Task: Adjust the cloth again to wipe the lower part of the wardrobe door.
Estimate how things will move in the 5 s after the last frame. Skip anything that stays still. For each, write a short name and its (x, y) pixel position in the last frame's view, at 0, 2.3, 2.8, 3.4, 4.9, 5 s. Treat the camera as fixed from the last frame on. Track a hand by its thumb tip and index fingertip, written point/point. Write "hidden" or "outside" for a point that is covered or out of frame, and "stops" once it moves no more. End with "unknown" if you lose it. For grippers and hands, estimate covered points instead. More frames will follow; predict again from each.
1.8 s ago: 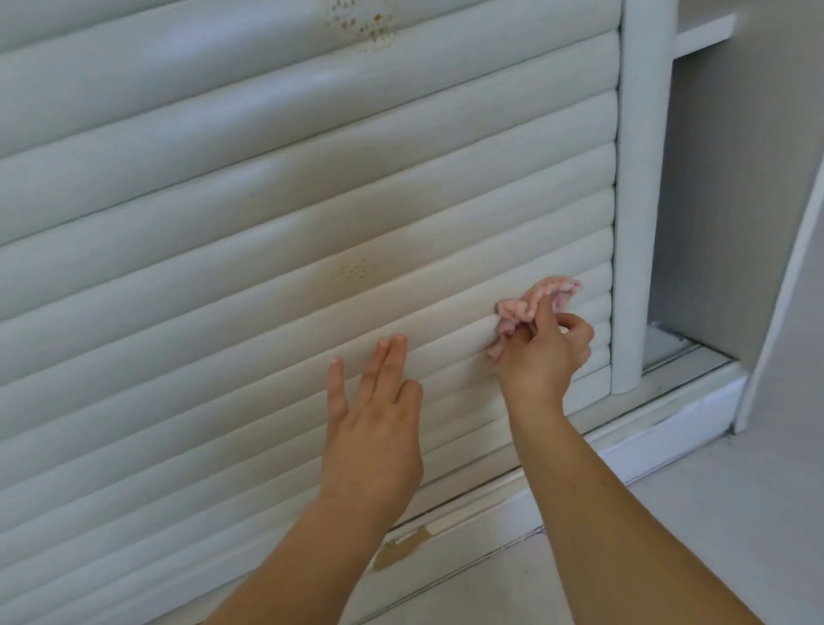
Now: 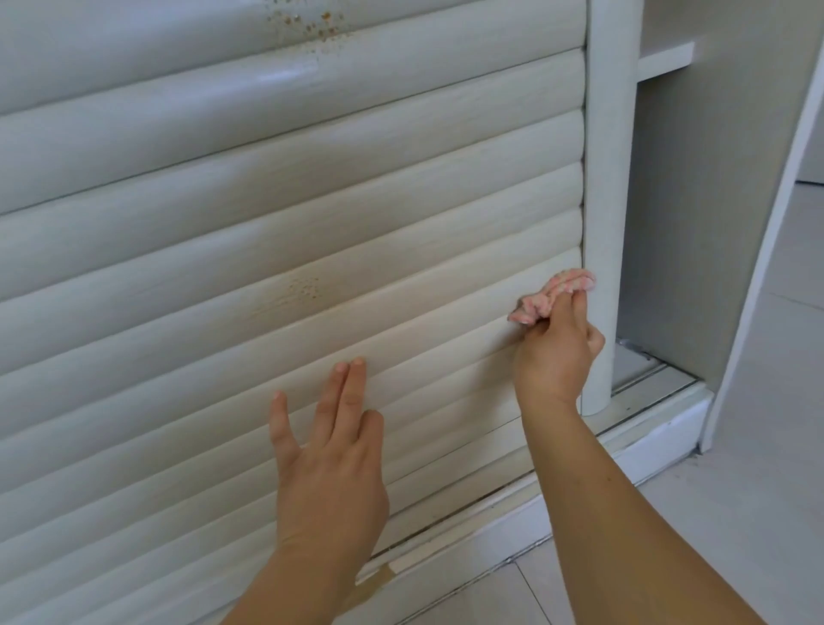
pink cloth: (550, 296) (350, 304) (210, 386) (332, 283) (159, 349) (251, 311)
left hand: (347, 467)/(369, 451) (58, 512)/(129, 483) (38, 509)/(123, 481) (66, 498)/(126, 478) (19, 495)/(97, 441) (38, 489)/(105, 443)
right hand: (581, 296)/(583, 275) (345, 331)/(355, 295) (234, 427)/(226, 379) (341, 316)/(346, 251) (187, 376)/(169, 324) (275, 341)/(260, 291)

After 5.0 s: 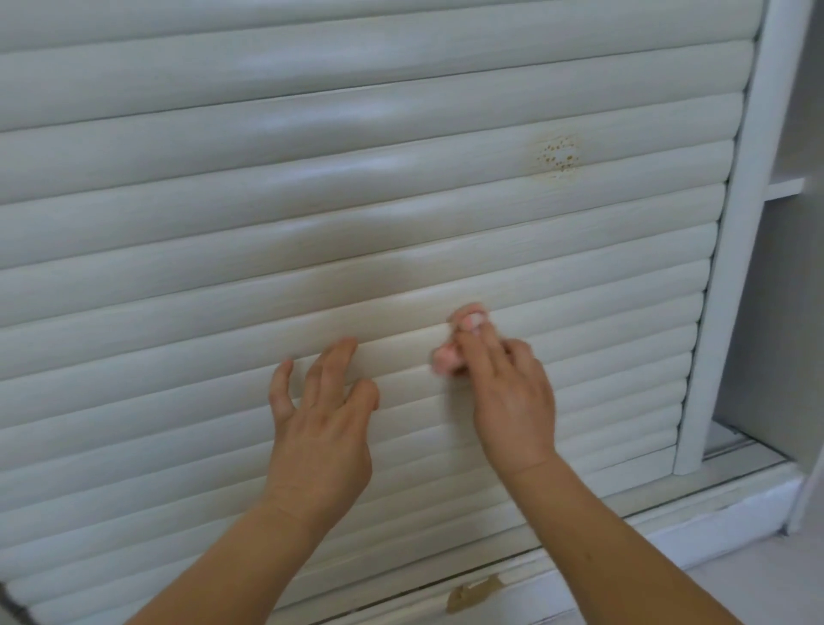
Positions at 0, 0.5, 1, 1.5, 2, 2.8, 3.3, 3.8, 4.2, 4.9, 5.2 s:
pink cloth: (458, 338) (481, 295) (477, 242) (565, 218) (655, 211) (587, 175) (592, 179) (494, 194) (591, 146) (513, 170) (620, 151)
left hand: (332, 439)/(363, 416) (411, 360)/(438, 354) (428, 291)/(456, 278) (399, 269)/(411, 279) (438, 296)/(431, 287) (440, 289)/(433, 291) (425, 264)/(420, 280) (422, 255)/(420, 274) (420, 257)/(425, 277) (426, 245)/(427, 260) (423, 245)/(428, 259)
right hand: (476, 362)/(465, 325) (500, 332)/(483, 288) (482, 289)/(472, 240) (562, 246)/(583, 192) (660, 235)/(679, 183) (572, 175)/(580, 159) (596, 194)/(605, 156) (516, 229)/(499, 173) (609, 187)/(617, 95) (533, 181)/(529, 140) (630, 172)/(641, 110)

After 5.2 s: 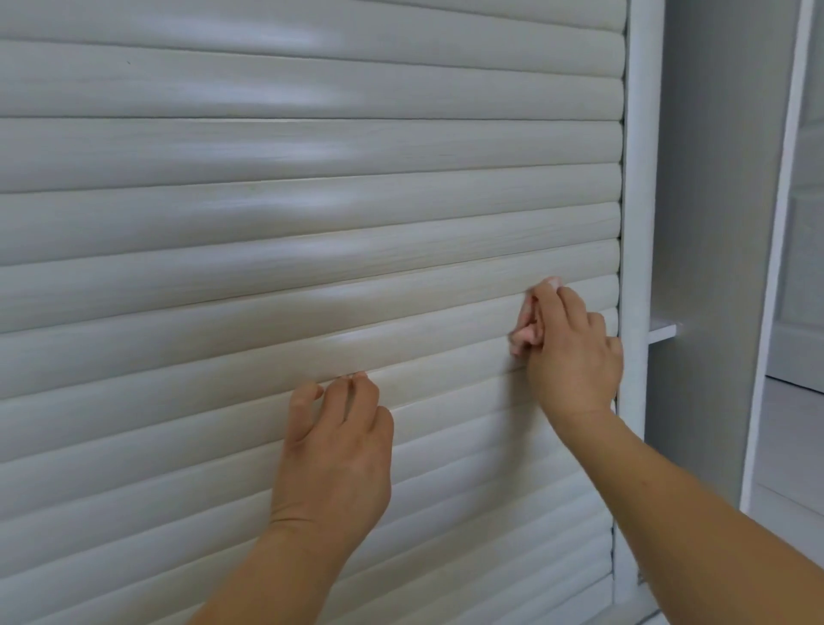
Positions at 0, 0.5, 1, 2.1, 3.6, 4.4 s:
pink cloth: (530, 318) (530, 295) (529, 286) (517, 285) (526, 333) (290, 226)
left hand: (352, 435)/(359, 437) (358, 434)/(362, 437) (354, 438)/(358, 439) (328, 461)/(339, 469) (278, 478)/(306, 477) (145, 216)/(186, 194)
right hand: (540, 338)/(543, 287) (535, 302)/(532, 276) (554, 293)/(552, 258) (500, 295)/(508, 279) (543, 328)/(538, 347) (330, 202)/(311, 165)

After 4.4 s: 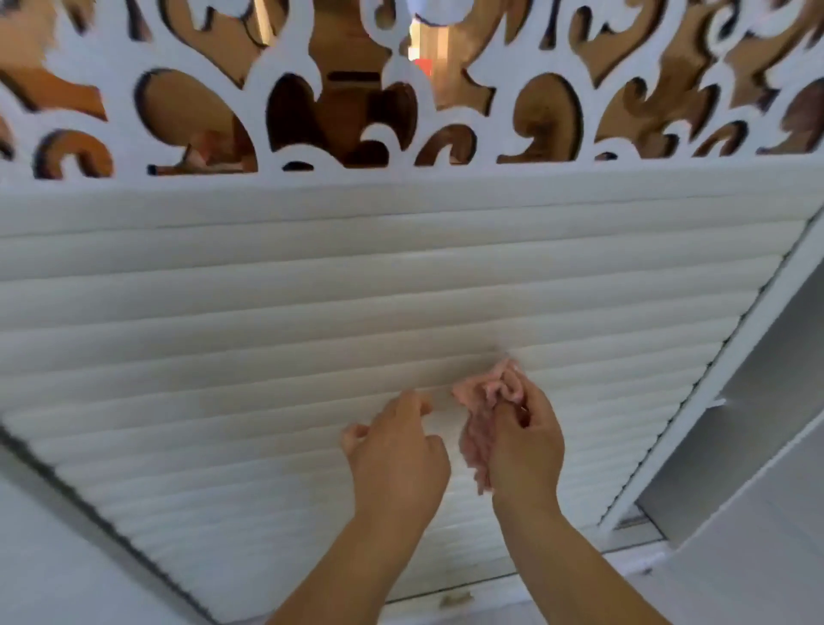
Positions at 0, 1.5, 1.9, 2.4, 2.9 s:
pink cloth: (487, 412) outside hidden hidden hidden
left hand: (419, 420)/(430, 387) outside unknown
right hand: (511, 392)/(504, 364) outside unknown

